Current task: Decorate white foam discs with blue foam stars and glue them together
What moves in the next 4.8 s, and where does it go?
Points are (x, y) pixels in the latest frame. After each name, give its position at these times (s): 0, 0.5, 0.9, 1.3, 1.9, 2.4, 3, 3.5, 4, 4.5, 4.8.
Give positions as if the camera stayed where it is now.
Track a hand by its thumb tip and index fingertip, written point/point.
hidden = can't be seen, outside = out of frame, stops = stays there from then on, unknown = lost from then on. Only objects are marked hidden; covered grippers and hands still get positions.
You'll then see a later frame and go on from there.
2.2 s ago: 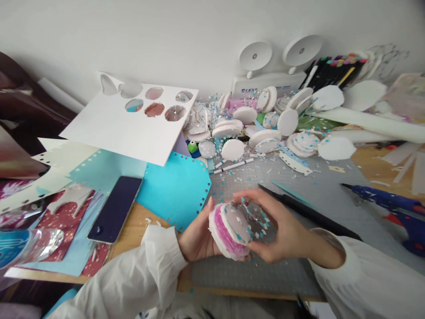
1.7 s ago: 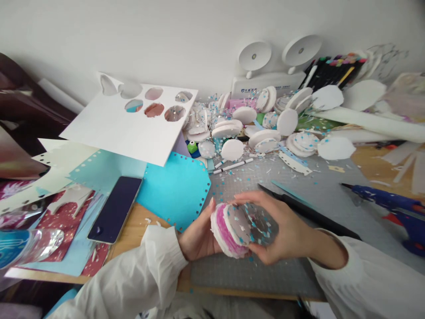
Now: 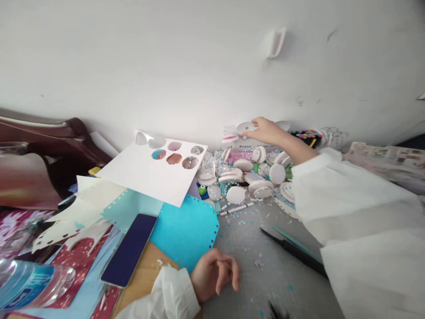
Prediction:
pink-colored foam disc: (230, 139) (220, 152) stops
white foam disc with blue stars: (230, 132) (217, 144) stops
small pink scrap: hidden (260, 263) (256, 267) (262, 288) (265, 295) (260, 295) (260, 296) (264, 305) hidden hidden hidden
left hand: (224, 253)/(222, 291) (240, 292)/(247, 291) (249, 291)/(247, 286) (261, 298)/(260, 297) (265, 303)/(270, 301) (266, 300)/(269, 312) (259, 305)/(264, 299) (264, 315)/(273, 304) (262, 310)/outside (262, 302)/outside (260, 294)/outside
right hand: (244, 135)/(250, 123) (272, 272)/(261, 264) (260, 276)/(253, 270) (269, 290)/(263, 285) (277, 304)/(270, 299) (269, 301)/(275, 317) (274, 311)/outside (275, 310)/outside (272, 312)/outside (267, 304)/(272, 316) (267, 295)/(273, 309)

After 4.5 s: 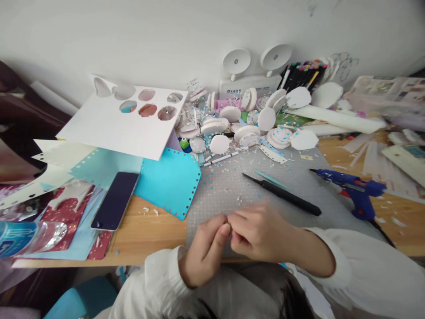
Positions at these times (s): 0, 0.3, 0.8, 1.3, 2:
left hand: (228, 226)/(228, 244) (228, 220)/(227, 239) (210, 216)/(212, 236) (229, 228)/(227, 251) (226, 232)/(220, 260)
right hand: (235, 227)/(239, 235) (236, 221)/(241, 230) (249, 218)/(243, 226) (257, 252)/(249, 249) (280, 174)/(278, 175)

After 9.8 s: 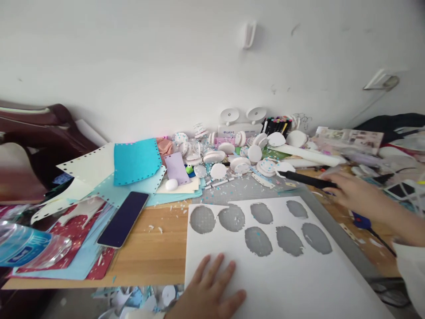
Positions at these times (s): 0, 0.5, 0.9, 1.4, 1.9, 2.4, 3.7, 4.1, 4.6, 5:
black craft knife: (307, 180) (267, 183) stops
round blue lid: hidden hidden hidden (188, 166) (187, 147) (219, 241) (218, 245) (217, 244) (216, 235) (216, 235)
white marker pen: (219, 183) (219, 183) (219, 183) (219, 183) (219, 183) (219, 183) (220, 186) (261, 190) (262, 234) (313, 248)
white marker cap: hidden hidden hidden hidden hidden hidden hidden (245, 200) (232, 247) (216, 260)
left hand: (230, 307)/(246, 293) (237, 299)/(245, 287) (194, 179)/(195, 181) (194, 170)/(186, 163) (187, 140)/(186, 144) (217, 262)/(216, 225) (218, 267)/(216, 235) (216, 265)/(215, 233) (237, 253)/(231, 250) (209, 255)/(202, 277)
right hand: (324, 185)/(318, 182) (274, 195)/(267, 189) (267, 206)/(259, 203) (267, 204)/(260, 202) (267, 205)/(260, 202) (271, 204)/(264, 201) (224, 185)/(221, 187) (255, 188)/(257, 188) (247, 235)/(253, 237) (287, 233)/(284, 242)

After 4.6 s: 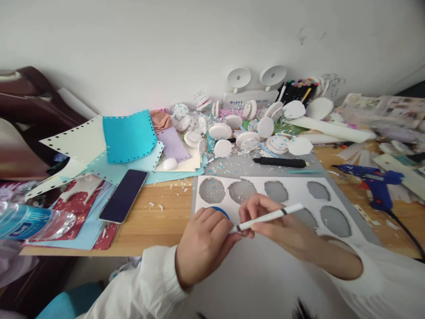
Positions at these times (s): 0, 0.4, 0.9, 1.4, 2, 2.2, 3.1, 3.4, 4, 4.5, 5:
white marker pen: (268, 217) (332, 237) (243, 188) (248, 195) (256, 194) (250, 202) (246, 217) (250, 209) (281, 170) (218, 191) (241, 196)
white marker cap: (234, 230) (216, 244) (231, 256) (233, 262) (235, 253) (233, 253) (228, 247) (228, 249) hidden hidden hidden
left hand: (239, 237)/(232, 232) (207, 239)/(199, 259) (227, 253)/(230, 256) (226, 254)/(231, 260) (226, 243)/(233, 251) (224, 242)/(232, 248) (219, 239)/(226, 245) (220, 241)/(224, 247) (231, 241)/(227, 242) (225, 238)/(225, 240) (225, 241)/(224, 244)
right hand: (252, 219)/(258, 221) (303, 220)/(297, 229) (232, 182)/(232, 185) (234, 188)/(234, 193) (238, 187)/(238, 192) (233, 194)/(225, 195) (225, 213)/(219, 209) (228, 203)/(223, 202) (257, 163)/(264, 171) (205, 190)/(216, 190) (226, 194)/(240, 196)

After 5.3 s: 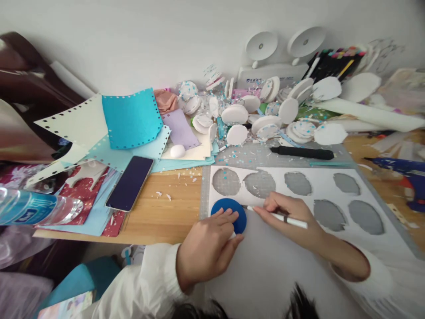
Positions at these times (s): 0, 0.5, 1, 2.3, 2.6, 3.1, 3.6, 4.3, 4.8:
white foam board with round holes: (292, 244) (292, 244) (292, 244) (292, 244) (292, 244) (292, 244) (292, 244) (292, 244) (306, 243)
round blue lid: (228, 218) (230, 219) (230, 219) (229, 218) (231, 221) (231, 220) (228, 218) (228, 216) (276, 192)
white marker pen: (276, 216) (287, 254) (280, 268) (239, 174) (189, 209) (188, 213) (215, 175) (246, 207) (312, 191)
white marker cap: hidden hidden hidden hidden hidden hidden hidden (183, 241) (197, 260)
left hand: (241, 238)/(238, 240) (244, 237)/(238, 245) (243, 238)/(236, 247) (246, 242)/(239, 242) (250, 244)/(241, 236) (250, 244)/(240, 238) (249, 245)/(241, 237) (195, 235)/(197, 256) (220, 269)/(208, 278)
right hand: (258, 210)/(273, 217) (268, 243)/(281, 256) (260, 251)/(276, 272) (224, 168)/(232, 188) (174, 215)/(196, 217) (179, 226)/(200, 222) (202, 174)/(216, 182) (237, 240)/(230, 203) (282, 205)/(290, 179)

